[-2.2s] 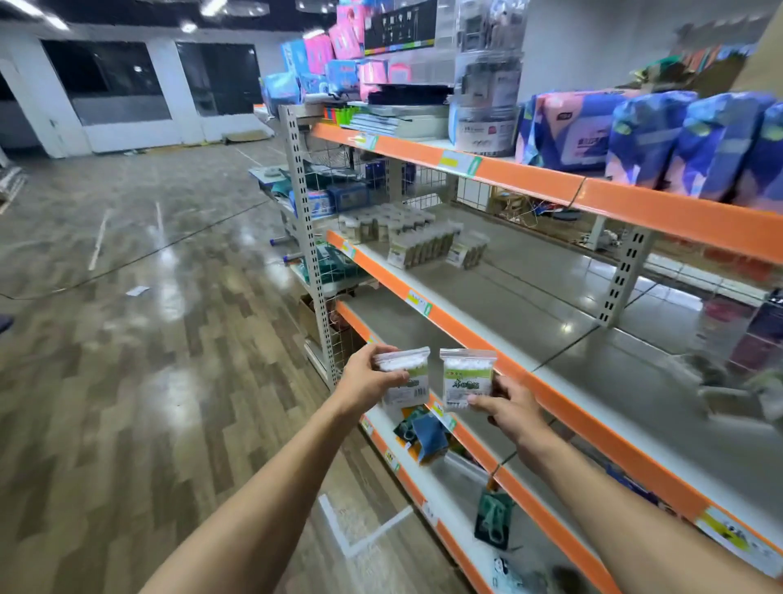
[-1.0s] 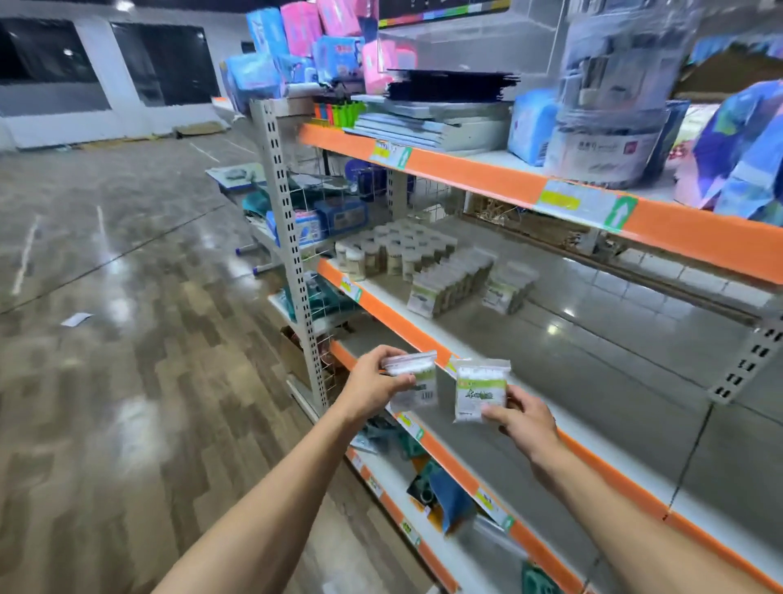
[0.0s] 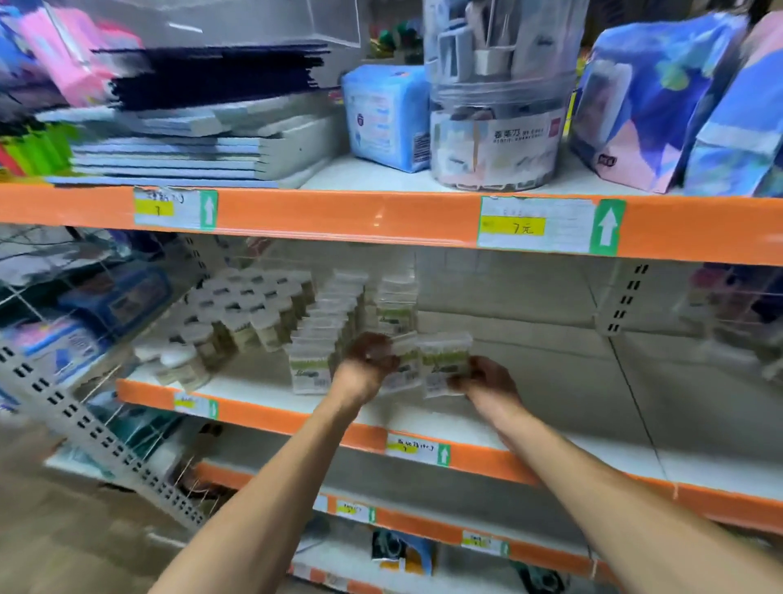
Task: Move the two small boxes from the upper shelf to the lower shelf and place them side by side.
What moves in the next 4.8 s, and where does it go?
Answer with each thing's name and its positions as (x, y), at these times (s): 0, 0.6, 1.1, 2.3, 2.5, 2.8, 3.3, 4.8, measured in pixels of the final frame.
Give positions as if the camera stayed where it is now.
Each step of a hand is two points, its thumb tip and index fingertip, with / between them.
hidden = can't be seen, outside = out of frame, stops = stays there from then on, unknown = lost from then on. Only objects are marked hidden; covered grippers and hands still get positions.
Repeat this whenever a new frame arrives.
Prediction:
green-label cotton swab pack: (399, 364) (400, 339) (394, 335) hidden hidden hidden hidden hidden
green-label cotton swab pack: (445, 364) (438, 351) (427, 347) (389, 336) stops
left hand: (390, 366)/(385, 346) (392, 329)/(395, 320) (384, 324)/(387, 312) (348, 308)/(373, 301) (364, 308)/(383, 304) (423, 341)/(433, 337) (535, 393)/(547, 386) outside
right hand: (450, 384)/(449, 371) (444, 366)/(441, 356) (430, 364)/(429, 353) (390, 352)/(401, 340) (388, 349)/(411, 338) (436, 366)/(446, 356) (578, 429)/(584, 412) outside

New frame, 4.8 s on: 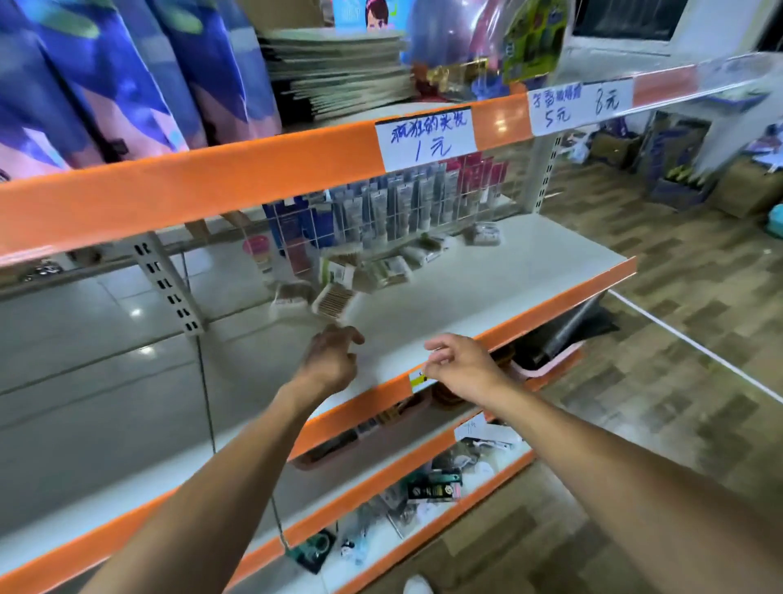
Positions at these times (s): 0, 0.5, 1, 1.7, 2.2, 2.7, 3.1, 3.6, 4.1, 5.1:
green-label cotton swab pack: (334, 303) (334, 303) (342, 299) (322, 298) (326, 303) (322, 304) (297, 337) (237, 431) (150, 539) outside
green-label cotton swab pack: (390, 271) (390, 271) (390, 271) (390, 268) (398, 290) (393, 287) (378, 296) (324, 356) (252, 430) outside
left hand: (347, 358)/(360, 340) (330, 334)/(350, 293) (341, 318)/(346, 294) (303, 281)/(312, 284) (332, 309)/(319, 292) (329, 311)/(314, 296) (302, 357)/(291, 346) (259, 437)/(233, 434) (175, 556)/(139, 550) outside
right hand: (425, 370)/(425, 352) (402, 306)/(404, 288) (397, 296)/(391, 271) (395, 283)/(390, 261) (395, 284)/(404, 272) (384, 291)/(393, 284) (370, 301)/(380, 292) (318, 363)/(319, 350) (253, 438)/(236, 422) outside

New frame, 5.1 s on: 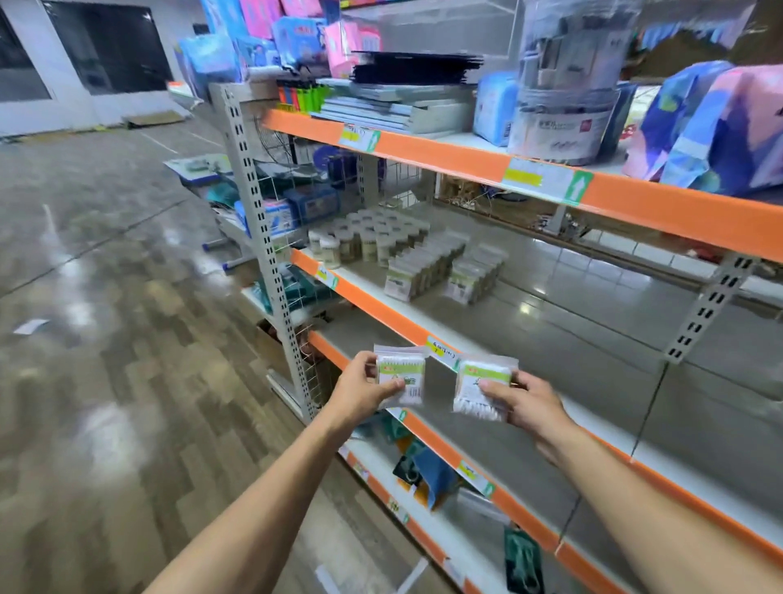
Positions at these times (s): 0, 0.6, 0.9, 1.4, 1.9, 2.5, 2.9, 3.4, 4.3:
green-label cotton swab pack: (400, 375) (424, 316) (439, 297) (455, 291) (455, 283) hidden hidden hidden hidden
green-label cotton swab pack: (483, 387) (479, 331) (488, 313) (483, 312) (474, 310) (457, 298) stops
left hand: (402, 383)/(386, 366) (420, 320)/(412, 308) (437, 299)/(425, 286) (455, 293)/(445, 284) (451, 286)/(447, 274) (430, 297)/(441, 277) (427, 296)/(440, 267) (440, 297)/(461, 281) (565, 407)/(586, 410)
right hand: (474, 384)/(482, 378) (475, 326)/(481, 323) (484, 309)/(490, 306) (478, 307)/(485, 306) (468, 307)/(477, 307) (449, 295)/(463, 297) (448, 291)/(470, 296) (465, 313)/(491, 311) (617, 457)/(628, 447)

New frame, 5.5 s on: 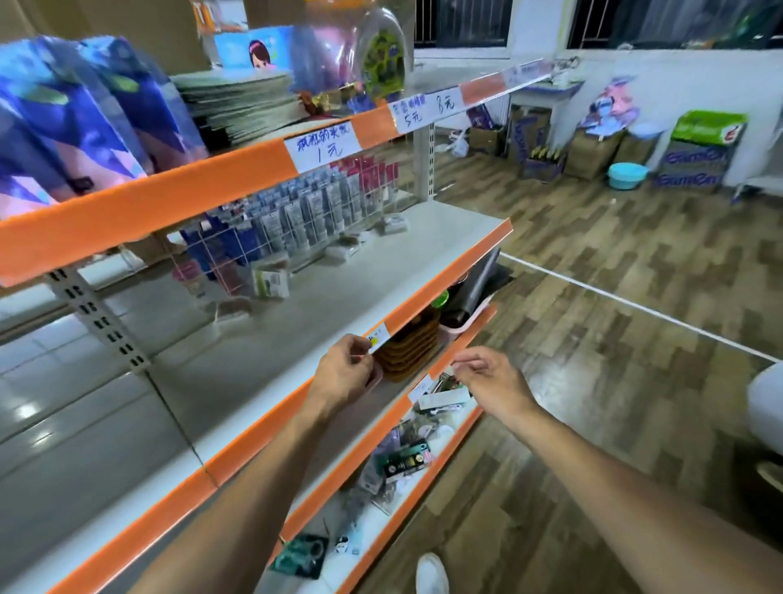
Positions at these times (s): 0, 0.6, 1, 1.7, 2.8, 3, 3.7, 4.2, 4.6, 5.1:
green-label cotton swab pack: (339, 252) (339, 252) (339, 252) (339, 252) (355, 256) (354, 260) (366, 287) (377, 361) (354, 429) outside
green-label cotton swab pack: (393, 224) (393, 224) (393, 224) (393, 224) (395, 230) (397, 233) (396, 266) (397, 317) (361, 380) (252, 498)
left hand: (365, 358)/(370, 350) (384, 286)/(385, 280) (373, 269)/(366, 268) (359, 258)/(346, 260) (364, 257)/(344, 251) (365, 260)/(341, 258) (383, 286)/(355, 290) (396, 357)/(369, 370) (384, 413)/(345, 447) (271, 586)/outside
right hand: (455, 369)/(451, 361) (453, 281)/(450, 277) (434, 251)/(434, 248) (421, 234)/(421, 231) (397, 234)/(400, 230) (397, 238)/(400, 235) (402, 268)/(399, 265) (410, 319)/(398, 310) (378, 380)/(357, 373) (273, 503)/(249, 491)

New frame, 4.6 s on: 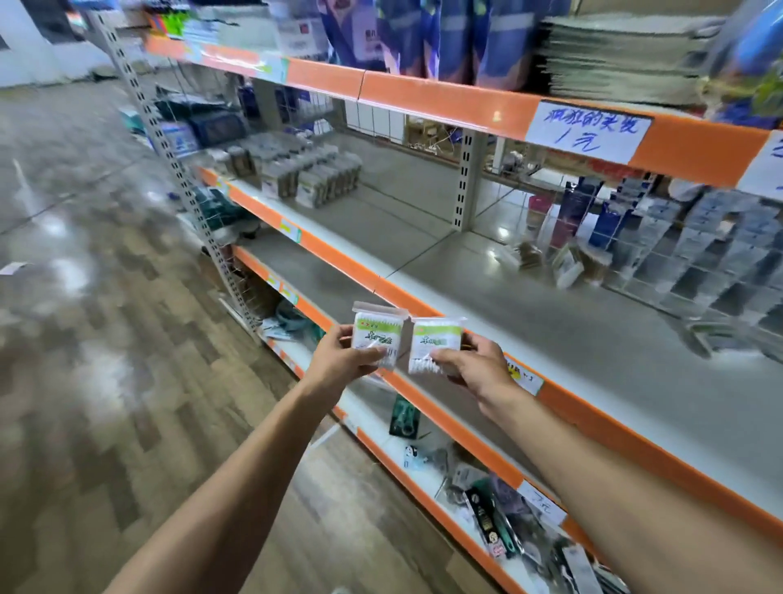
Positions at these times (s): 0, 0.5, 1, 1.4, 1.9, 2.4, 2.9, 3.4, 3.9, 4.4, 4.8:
green-label cotton swab pack: (377, 336) (286, 289) (265, 273) (283, 237) (287, 204) (294, 189) (301, 192) stops
green-label cotton swab pack: (434, 345) (337, 288) (311, 272) (322, 239) (320, 212) (317, 196) (323, 197) (345, 186) (363, 183) (370, 179) (371, 177)
left hand: (389, 355)/(373, 339) (290, 305)/(287, 296) (267, 285)/(261, 276) (285, 243)/(278, 237) (287, 208)/(281, 204) (293, 195)/(285, 187) (295, 193)/(294, 189) (291, 199)/(292, 189) (282, 196)/(286, 185) (294, 163)/(297, 154) (291, 165)/(293, 158)
right hand: (430, 355)/(438, 338) (330, 296)/(339, 284) (306, 278)/(314, 269) (319, 245)/(324, 236) (317, 218)/(322, 210) (314, 201)/(320, 196) (320, 203)/(327, 199) (337, 193)/(351, 191) (355, 186)/(372, 187) (364, 183)/(380, 182) (368, 182)/(382, 182)

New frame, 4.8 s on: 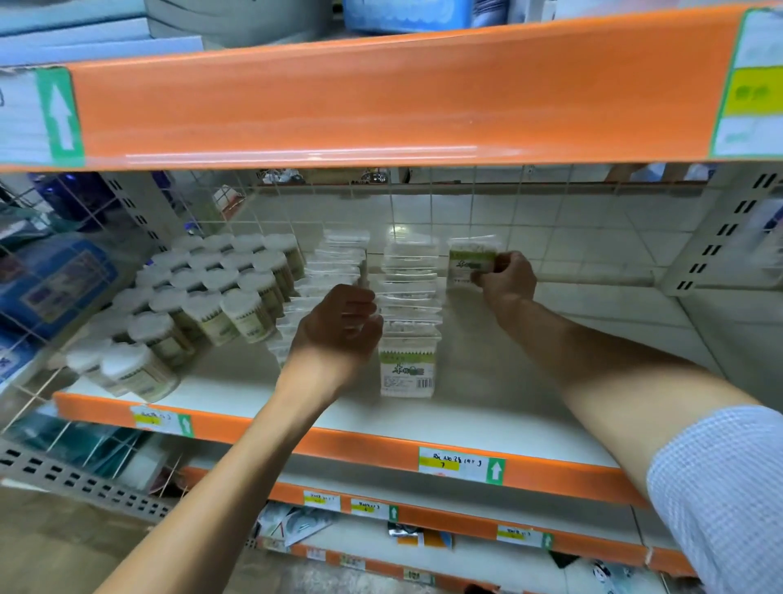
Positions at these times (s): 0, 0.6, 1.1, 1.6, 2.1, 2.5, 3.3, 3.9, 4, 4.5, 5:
left hand: (374, 321)/(373, 304) (372, 308)/(378, 290) (515, 308)/(516, 294) (711, 368)/(695, 346) outside outside outside outside outside outside outside
right hand: (472, 272)/(493, 261) (477, 271)/(508, 263) (577, 321)/(594, 302) (762, 401)/(775, 379) outside outside outside outside outside outside outside

